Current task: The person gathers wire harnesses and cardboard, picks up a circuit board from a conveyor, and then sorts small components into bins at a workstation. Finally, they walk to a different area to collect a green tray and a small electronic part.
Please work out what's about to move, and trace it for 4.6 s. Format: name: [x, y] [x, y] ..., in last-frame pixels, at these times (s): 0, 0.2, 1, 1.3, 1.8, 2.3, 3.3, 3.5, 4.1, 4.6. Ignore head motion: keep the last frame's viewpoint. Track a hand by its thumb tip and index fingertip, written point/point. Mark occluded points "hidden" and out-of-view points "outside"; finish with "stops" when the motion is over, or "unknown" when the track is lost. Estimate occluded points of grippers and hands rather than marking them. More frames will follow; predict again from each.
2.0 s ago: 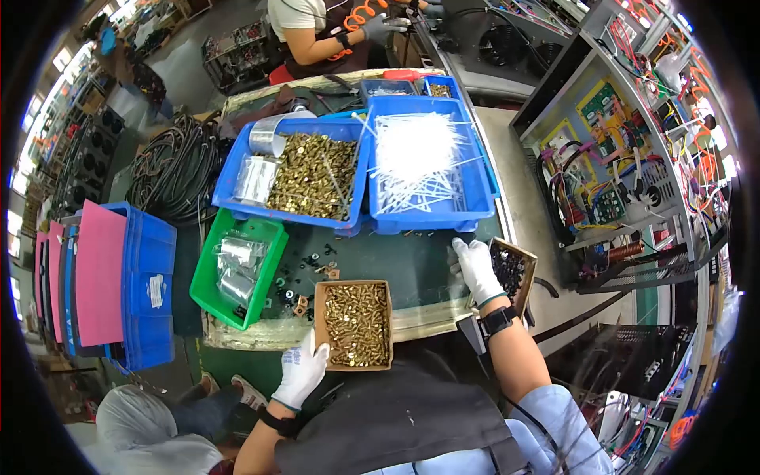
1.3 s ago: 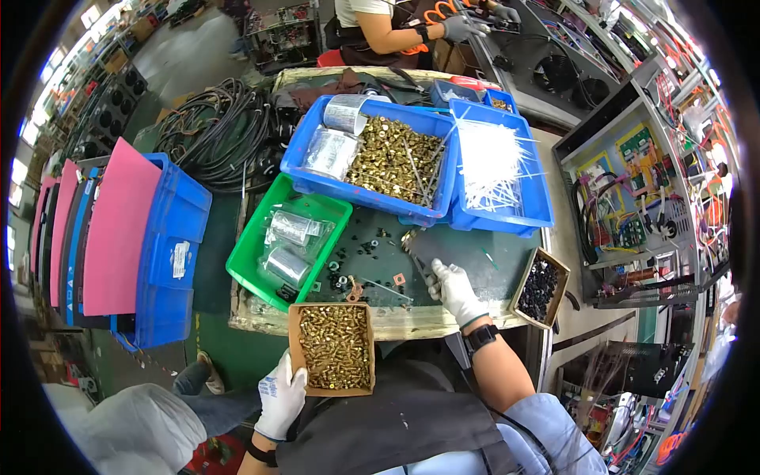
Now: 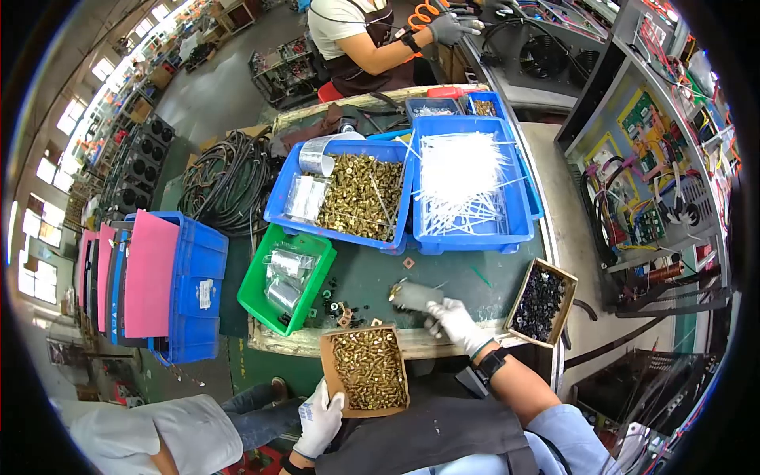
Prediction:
cardboard box of brass screws: [367, 370] [372, 370] [452, 314] stops
dark gray magnet block: [418, 297] [442, 279] [508, 324] [484, 322] [427, 334] [430, 335] [434, 332] [435, 333] [457, 332] [449, 332]
bunch of small copper pieces: [344, 316] [344, 316] [344, 316] [344, 316] [344, 316] [344, 316] [344, 316] [348, 313] [331, 322] [316, 356]
left hand: [340, 396]/[331, 380] [347, 394]/[339, 381] [411, 260]/[403, 258] [348, 309]/[344, 298] [312, 322]/[311, 311] [329, 334]/[325, 325] [316, 315]/[325, 315] [344, 316]/[347, 308] [320, 323]/[325, 317] [376, 329]/[374, 316]
right hand: [429, 303]/[428, 311] [453, 289]/[451, 300] [525, 334]/[512, 345] [504, 330]/[491, 340] [445, 343]/[439, 353] [449, 344]/[439, 355] [451, 341]/[443, 352] [452, 343]/[444, 355] [474, 345]/[463, 350] [467, 341]/[457, 353]

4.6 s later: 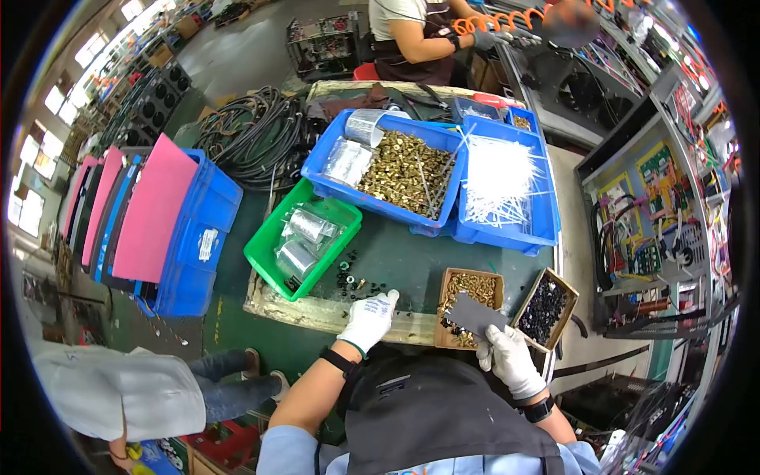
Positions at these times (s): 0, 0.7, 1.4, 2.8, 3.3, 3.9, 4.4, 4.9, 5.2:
dark gray magnet block: [476, 317] [368, 266] [341, 294] [375, 303] [329, 303] [381, 305] [402, 296] [403, 296] [374, 314]
bunch of small copper pieces: [325, 327] [295, 372] hidden hidden hidden hidden hidden hidden hidden
left hand: [391, 309]/[391, 295] [288, 357]/[292, 355] [323, 312]/[324, 323] [301, 325]/[302, 314] [303, 323]/[300, 314] [319, 316]/[307, 301] [289, 320]/[295, 326] [270, 317]/[279, 312] [269, 277]/[272, 274]
right hand: [493, 327]/[481, 338] [377, 260]/[379, 267] [354, 286]/[354, 292] [371, 312]/[384, 317] [327, 311]/[334, 311] [381, 328]/[383, 314] [395, 305]/[398, 303] [397, 307]/[399, 302] [374, 322]/[382, 314]

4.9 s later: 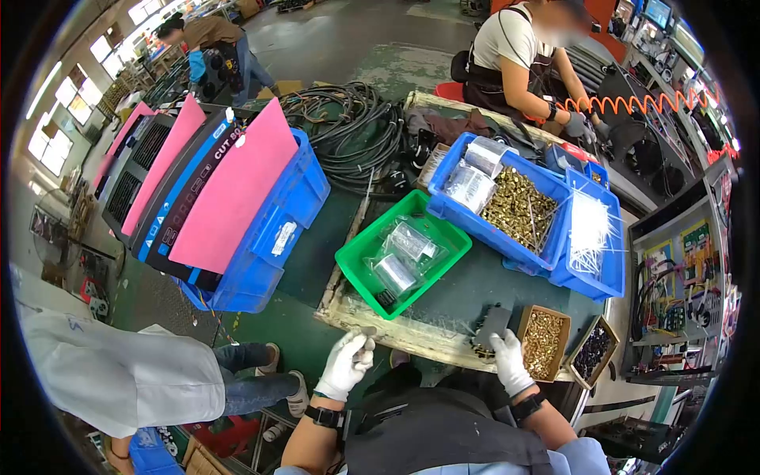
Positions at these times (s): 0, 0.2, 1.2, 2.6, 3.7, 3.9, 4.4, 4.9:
dark gray magnet block: [493, 327] [460, 340] [495, 315] [488, 325] [489, 330] [489, 330] [504, 322] [504, 322]
green plastic tray: [403, 254] [403, 254] [403, 254] [403, 254] [401, 255] [399, 255] [386, 313] [395, 317]
bagged silver capacitor: [412, 242] [412, 242] [412, 242] [339, 131] [380, 161] stops
bagged silver capacitor: [394, 274] [394, 274] [394, 274] [338, 186] [337, 223] stops
small black blocky part: [386, 299] [386, 299] hidden hidden [443, 242] [440, 249] [424, 310] [425, 316]
small dark gray strips: hidden hidden hidden [416, 266] [416, 267] [415, 267] [407, 323] [402, 323]
left hand: [362, 334]/[371, 329] [374, 293]/[374, 288] [344, 290]/[345, 291] [308, 197]/[299, 184] [356, 285]/[353, 304] [376, 289]/[364, 303] [342, 338]/[334, 359] [394, 326]/[392, 310]
right hand: [488, 336]/[486, 332] [463, 348]/[464, 340] [497, 329]/[503, 326] [488, 337]/[493, 339] [483, 338]/[486, 336] [483, 339]/[487, 337] [498, 309]/[504, 288] [423, 320]/[416, 309]

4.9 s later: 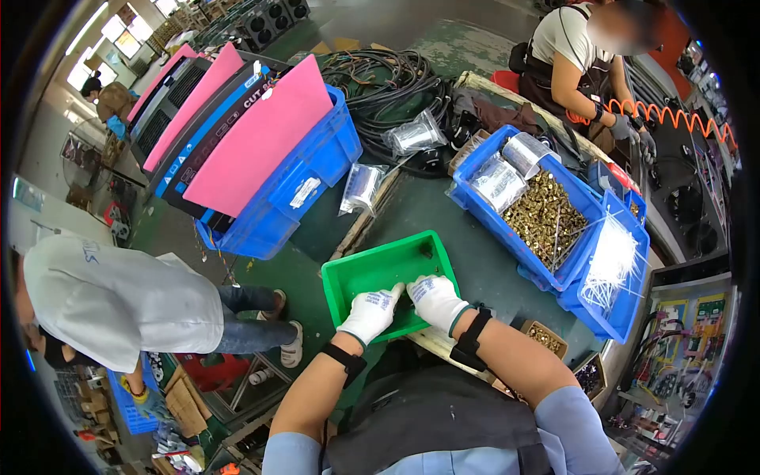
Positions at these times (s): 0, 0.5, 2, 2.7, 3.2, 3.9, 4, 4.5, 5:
dark gray magnet block: [497, 331] [497, 331] [497, 331] [497, 331] [487, 331] [537, 323] [527, 331] [446, 319] [182, 313]
green plastic tray: [389, 285] [389, 285] [389, 285] [389, 285] [389, 285] [389, 285] [389, 285] [292, 338] [192, 317]
small black blocky part: [423, 301] [422, 308] [424, 344] [503, 278] [490, 288] [490, 288] [490, 288] [490, 288] hidden
small dark gray strips: [399, 302] [392, 302] hidden [419, 316] [420, 317] [420, 317] [420, 317] [322, 354] [196, 312]
left hand: [391, 303]/[395, 287] [394, 308]/[394, 305] [427, 336]/[417, 338] [415, 332]/[406, 316] [400, 326]/[387, 318] [311, 320]/[326, 334] [336, 325]/[338, 343] [261, 367]/[266, 368] [186, 355]/[193, 363]
right hand: [422, 304]/[418, 291] [423, 307]/[423, 298] [448, 341]/[428, 325] [517, 303]/[522, 292] [470, 342]/[501, 303] [539, 309]/[529, 310] [524, 319]/[516, 320] [450, 324]/[460, 315] [201, 296]/[205, 298]

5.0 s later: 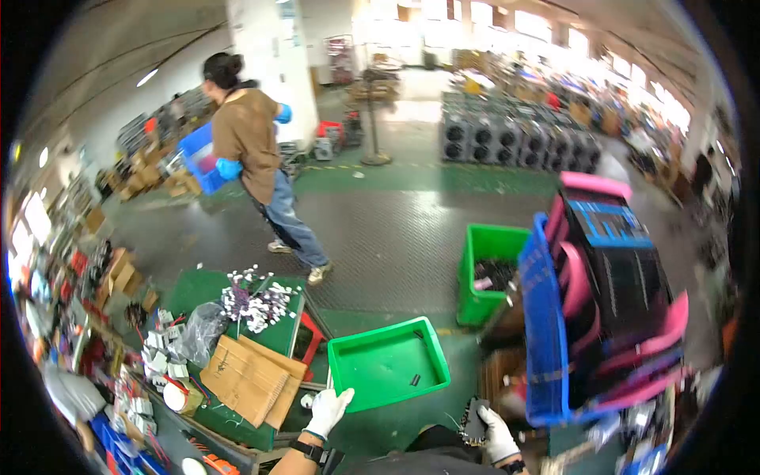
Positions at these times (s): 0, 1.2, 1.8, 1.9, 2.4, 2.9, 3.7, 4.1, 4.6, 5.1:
dark gray magnet block: [476, 420] [441, 154] [445, 111] [448, 111] [455, 104] [433, 86] [407, 80] [408, 83] [401, 87] [375, 83]
green plastic tray: [388, 363] [395, 138] [403, 120] [407, 120] [417, 98] [402, 113] [412, 118] [383, 100] [362, 88] [344, 95]
small dark gray strips: [416, 380] [401, 147] [405, 127] [409, 126] hidden hidden hidden hidden hidden hidden
left hand: [350, 392]/[342, 398] [378, 148]/[377, 153] [391, 128]/[389, 131] [396, 126]/[394, 130] [410, 103]/[409, 107] [397, 117]/[397, 119] [415, 117]/[415, 119] [387, 101]/[387, 103] [366, 89]/[368, 92] [344, 94]/[346, 97]
right hand: [483, 408]/[473, 405] [452, 161]/[451, 163] [452, 117]/[451, 118] [455, 117]/[454, 118] [461, 109]/[460, 110] [435, 90]/[435, 91] [405, 82]/[404, 83] [408, 84]/[407, 86] [401, 87]/[401, 90] [372, 82]/[371, 85]

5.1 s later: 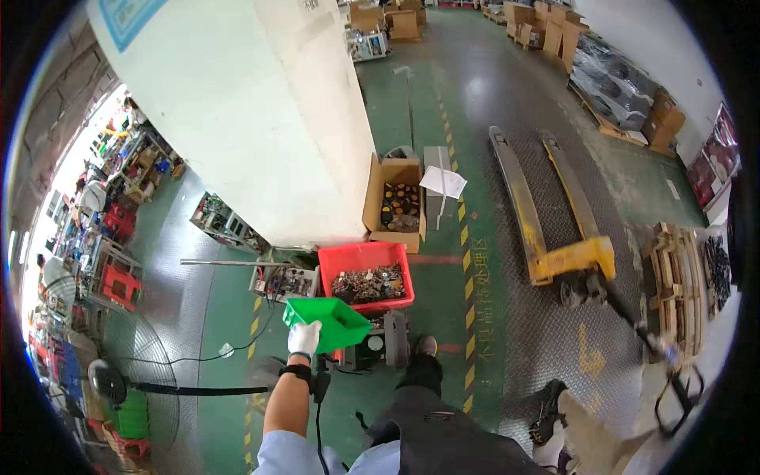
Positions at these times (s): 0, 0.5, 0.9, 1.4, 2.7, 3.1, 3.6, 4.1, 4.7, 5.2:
dark gray magnet block: [535, 446] [576, 306] [505, 151] [479, 152] [407, 195] [353, 169] [395, 175] [388, 158] [389, 187] [380, 158]
green plastic tray: [327, 323] [341, 269] [478, 202] [466, 180] [380, 314] [412, 143] [465, 152] [468, 143] [463, 156] [468, 146]
left hand: [318, 324]/[310, 332] [333, 274]/[329, 282] [444, 217]/[441, 230] [353, 221]/[379, 220] [400, 337]/[390, 341] [402, 185]/[380, 163] [366, 157]/[355, 152] [373, 165]/[376, 169] [369, 170]/[384, 175] [327, 233]/[343, 235]
right hand: [560, 419]/[555, 412] [587, 289]/[577, 290] [503, 141]/[495, 150] [470, 145]/[469, 157] [400, 191]/[399, 196] [349, 170]/[349, 174] [379, 166]/[377, 176] [381, 147]/[377, 156] [371, 175]/[385, 186] [379, 138]/[389, 150]

